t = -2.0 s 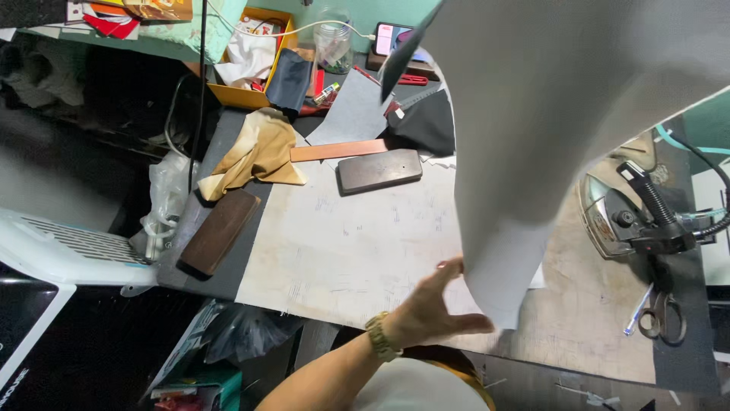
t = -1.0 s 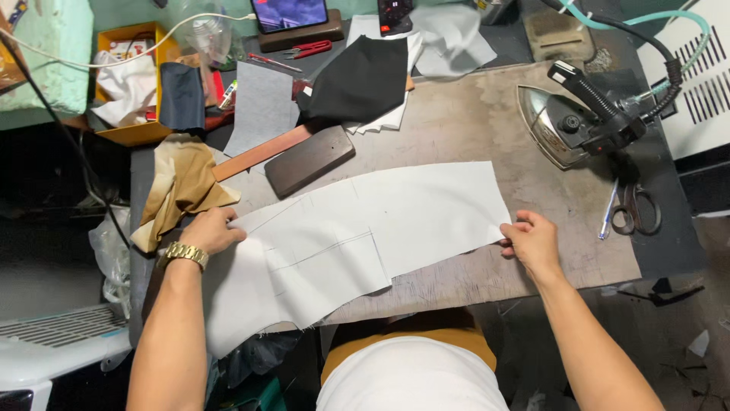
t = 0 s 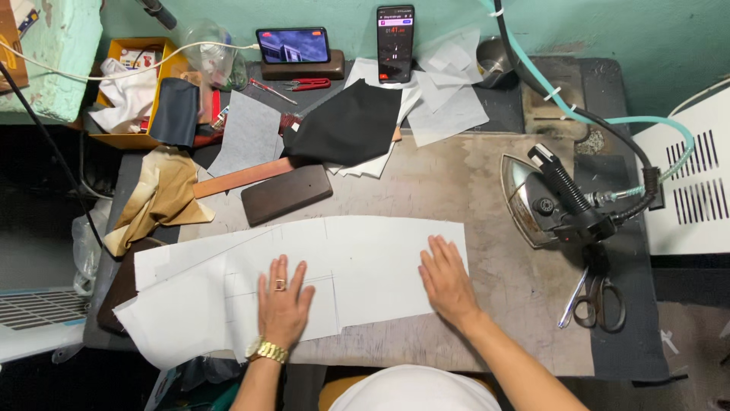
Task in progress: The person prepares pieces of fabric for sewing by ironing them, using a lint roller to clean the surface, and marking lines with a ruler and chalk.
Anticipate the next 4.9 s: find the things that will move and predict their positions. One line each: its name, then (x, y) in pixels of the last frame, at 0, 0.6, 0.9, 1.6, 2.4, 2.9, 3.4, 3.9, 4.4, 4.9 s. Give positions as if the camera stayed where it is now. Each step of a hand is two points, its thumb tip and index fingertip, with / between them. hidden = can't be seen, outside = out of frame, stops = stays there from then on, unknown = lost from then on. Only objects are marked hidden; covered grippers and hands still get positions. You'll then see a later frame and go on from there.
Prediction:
black fabric piece: (348, 126) (348, 126) (359, 142) (348, 160) stops
white interfacing strip: hidden hidden hidden (347, 57) (435, 182) (478, 157) (447, 247) (442, 277) (444, 265) (447, 265)
translucent white interfacing scrap: hidden hidden hidden hidden (449, 146) (419, 154) (411, 156) stops
left hand: (311, 286)/(301, 260) (309, 141)/(298, 123) (339, 142)/(346, 139) (346, 62)/(340, 70) (428, 174)/(426, 164) (416, 147)/(410, 127) (423, 261)/(417, 254) (432, 247)/(429, 240) (435, 232)/(426, 228) (442, 266)/(435, 240)
right hand: (426, 265)/(427, 251) (448, 244)/(449, 233) (442, 211)/(443, 200) (454, 219)/(457, 206) (449, 160)/(448, 155) (487, 150)/(483, 151) (477, 247)/(476, 228) (450, 285)/(460, 265) (459, 279)/(470, 267) (462, 277)/(472, 269)

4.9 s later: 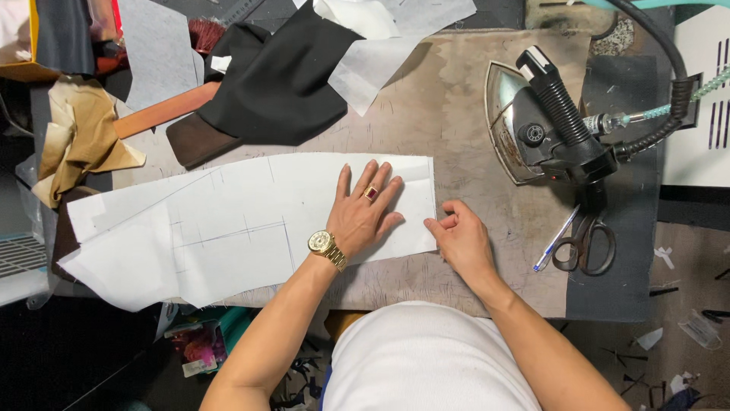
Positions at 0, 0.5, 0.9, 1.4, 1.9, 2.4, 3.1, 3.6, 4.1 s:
steam iron with black handle: (542, 128) (542, 128) (542, 128) (542, 128) (542, 128) (542, 128) (542, 128) (538, 126) (414, 192)
right hand: (427, 221)/(443, 210) (438, 215)/(440, 201) (417, 224)/(412, 187) (420, 227)/(414, 186) (424, 240)/(415, 186) (425, 240)/(415, 187) (428, 239)/(421, 185) (525, 91)/(536, 90) (390, 201)/(424, 190)

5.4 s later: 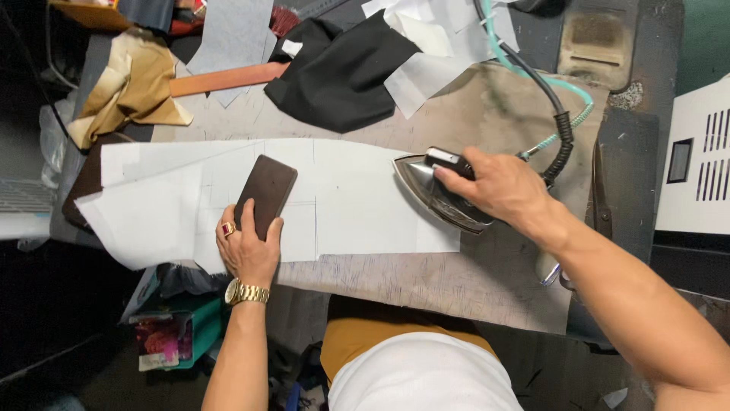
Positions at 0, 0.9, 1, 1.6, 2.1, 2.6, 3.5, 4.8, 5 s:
steam iron with black handle: (453, 188) (447, 275) (445, 251) (439, 197) (440, 188) (440, 184) (442, 181) stops
right hand: (442, 173)/(473, 174) (426, 278)/(455, 273) (426, 249)/(455, 247) (415, 189)/(450, 195) (420, 178)/(455, 183) (423, 173)/(458, 178) (426, 167)/(459, 173) stops

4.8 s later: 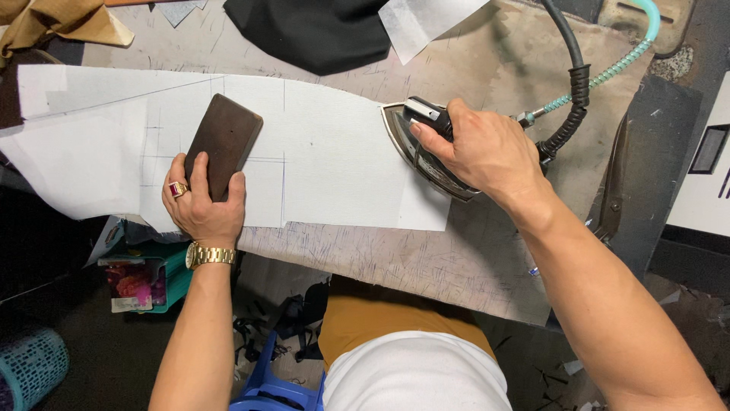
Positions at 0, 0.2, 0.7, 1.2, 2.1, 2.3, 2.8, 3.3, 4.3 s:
steam iron with black handle: (437, 146) (437, 146) (438, 145) (441, 141) (454, 137) (453, 138) (452, 127) (451, 131) (459, 127)
dark brown rectangular pressing block: (222, 144) (223, 144) (223, 144) (224, 146) (230, 146) (221, 160) (221, 160) (221, 160) (345, 173)
left hand: (240, 170)/(206, 154) (240, 171)/(206, 155) (239, 170)/(206, 155) (242, 170)/(208, 154) (247, 176)/(220, 158) (305, 156)/(304, 147) (381, 106)/(380, 101) (293, 142)/(294, 154) (345, 192)/(344, 155)
right hand: (418, 129)/(459, 139) (420, 129)/(459, 140) (419, 126)/(458, 136) (424, 125)/(461, 135) (428, 123)/(465, 136) (428, 122)/(467, 134) (427, 108)/(467, 125) (428, 111)/(464, 127) (433, 116)/(469, 126)

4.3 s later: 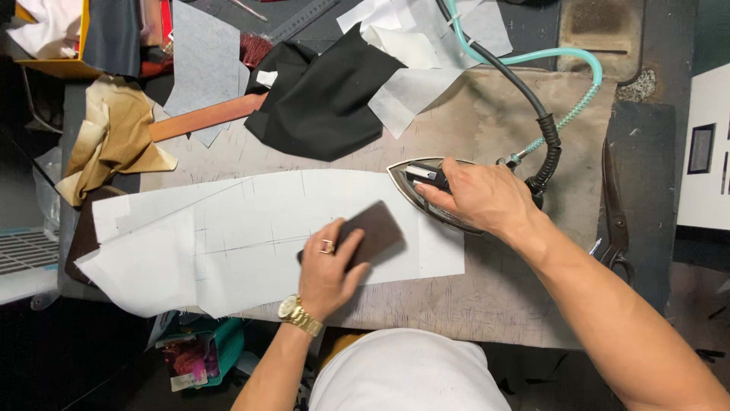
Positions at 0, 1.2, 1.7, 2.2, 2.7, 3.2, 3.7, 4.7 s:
steam iron with black handle: (447, 192) (502, 231) (429, 230) (424, 238) (426, 245) (426, 248) (429, 257) (433, 264)
dark brown rectangular pressing block: (359, 240) (445, 175) (438, 172) stops
left hand: (362, 257)/(355, 227) (423, 187)/(434, 169) (401, 184)/(412, 171) (401, 184)/(415, 171) (411, 181)/(408, 177) (412, 177)/(407, 179) (411, 175)/(407, 177) (405, 177)/(408, 176)
right hand: (422, 189)/(456, 187) (501, 231)/(516, 230) (398, 253)/(430, 238) (398, 256)/(434, 247) (406, 275)/(443, 255) (408, 284)/(447, 262) (414, 294)/(449, 270) (414, 301)/(450, 277)

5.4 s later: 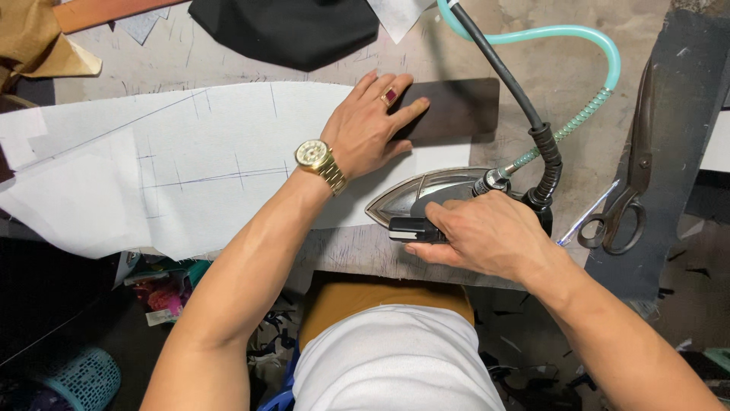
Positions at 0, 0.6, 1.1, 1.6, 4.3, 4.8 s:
steam iron with black handle: (437, 208) (474, 254) (488, 277) (357, 177) (514, 84) (514, 84)
dark brown rectangular pressing block: (443, 111) (453, 183) (387, 170) (240, 117) (99, 48) (99, 48)
left hand: (409, 148)/(424, 101) (414, 214)/(431, 182) (367, 206)/(366, 172) (258, 158)/(236, 128) (17, 182)/outside (44, 231)/(47, 248)
right hand: (411, 251)/(452, 225) (437, 304)/(471, 283) (459, 306)/(478, 288) (324, 177)/(365, 185) unknown

